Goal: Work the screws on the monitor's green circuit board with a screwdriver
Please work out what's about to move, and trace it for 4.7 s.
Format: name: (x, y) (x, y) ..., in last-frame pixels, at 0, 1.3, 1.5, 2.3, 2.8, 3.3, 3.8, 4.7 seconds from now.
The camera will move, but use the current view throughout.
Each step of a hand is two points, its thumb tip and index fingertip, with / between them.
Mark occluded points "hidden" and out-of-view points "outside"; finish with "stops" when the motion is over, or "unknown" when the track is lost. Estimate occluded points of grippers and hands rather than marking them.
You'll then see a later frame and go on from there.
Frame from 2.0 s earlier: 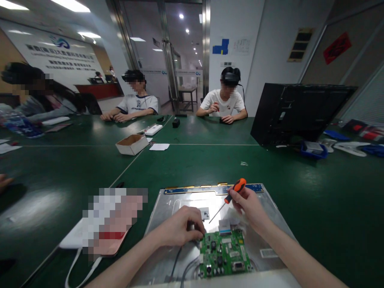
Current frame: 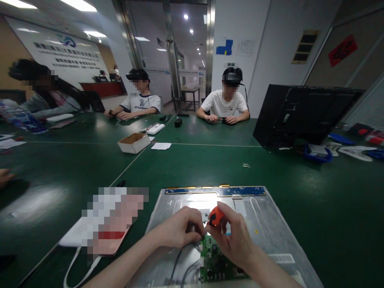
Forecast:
right hand: (214, 227)/(218, 205) (214, 227)/(215, 204) (212, 227)/(213, 207) (213, 229)/(213, 209) stops

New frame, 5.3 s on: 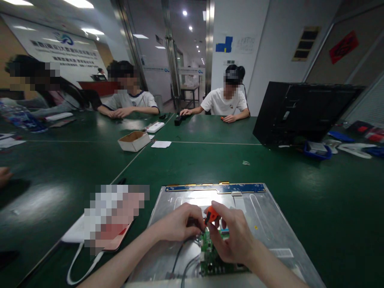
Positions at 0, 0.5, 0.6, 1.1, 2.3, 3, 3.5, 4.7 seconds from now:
right hand: (214, 226)/(212, 205) (213, 225)/(211, 206) (214, 225)/(212, 205) (212, 226)/(211, 207) (212, 226)/(212, 207) (214, 224)/(212, 203) (213, 224)/(213, 204) (206, 218)/(203, 208)

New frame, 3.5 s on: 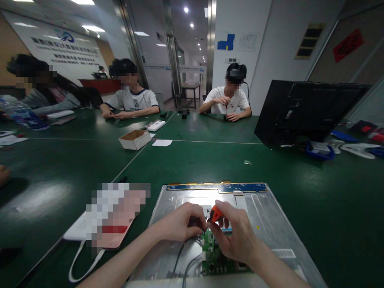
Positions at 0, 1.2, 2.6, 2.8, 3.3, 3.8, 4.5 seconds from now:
right hand: (215, 224)/(215, 204) (207, 218)/(205, 208) (211, 220)/(210, 201) (216, 223)/(211, 200) (212, 224)/(210, 205) (211, 223)/(210, 207) (215, 224)/(211, 204)

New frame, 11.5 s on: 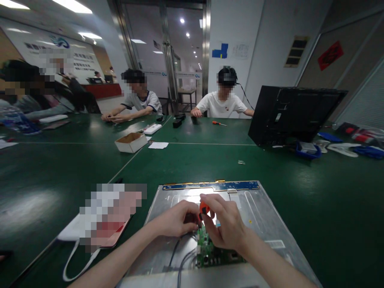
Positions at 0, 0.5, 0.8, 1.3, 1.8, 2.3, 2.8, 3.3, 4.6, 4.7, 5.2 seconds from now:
orange and black screwdriver: (204, 208) (204, 206) (206, 209) (208, 200) (202, 208) (207, 204) (204, 202) (203, 204) (204, 201) (205, 203) (202, 203)
right hand: (206, 217)/(199, 197) (206, 215)/(202, 194) (201, 218)/(199, 198) (204, 206)/(205, 187) (199, 216)/(197, 197) (203, 211)/(204, 194) (207, 211)/(201, 192) (204, 212)/(203, 197) (207, 211)/(203, 191) (206, 212)/(204, 193) (206, 211)/(199, 195)

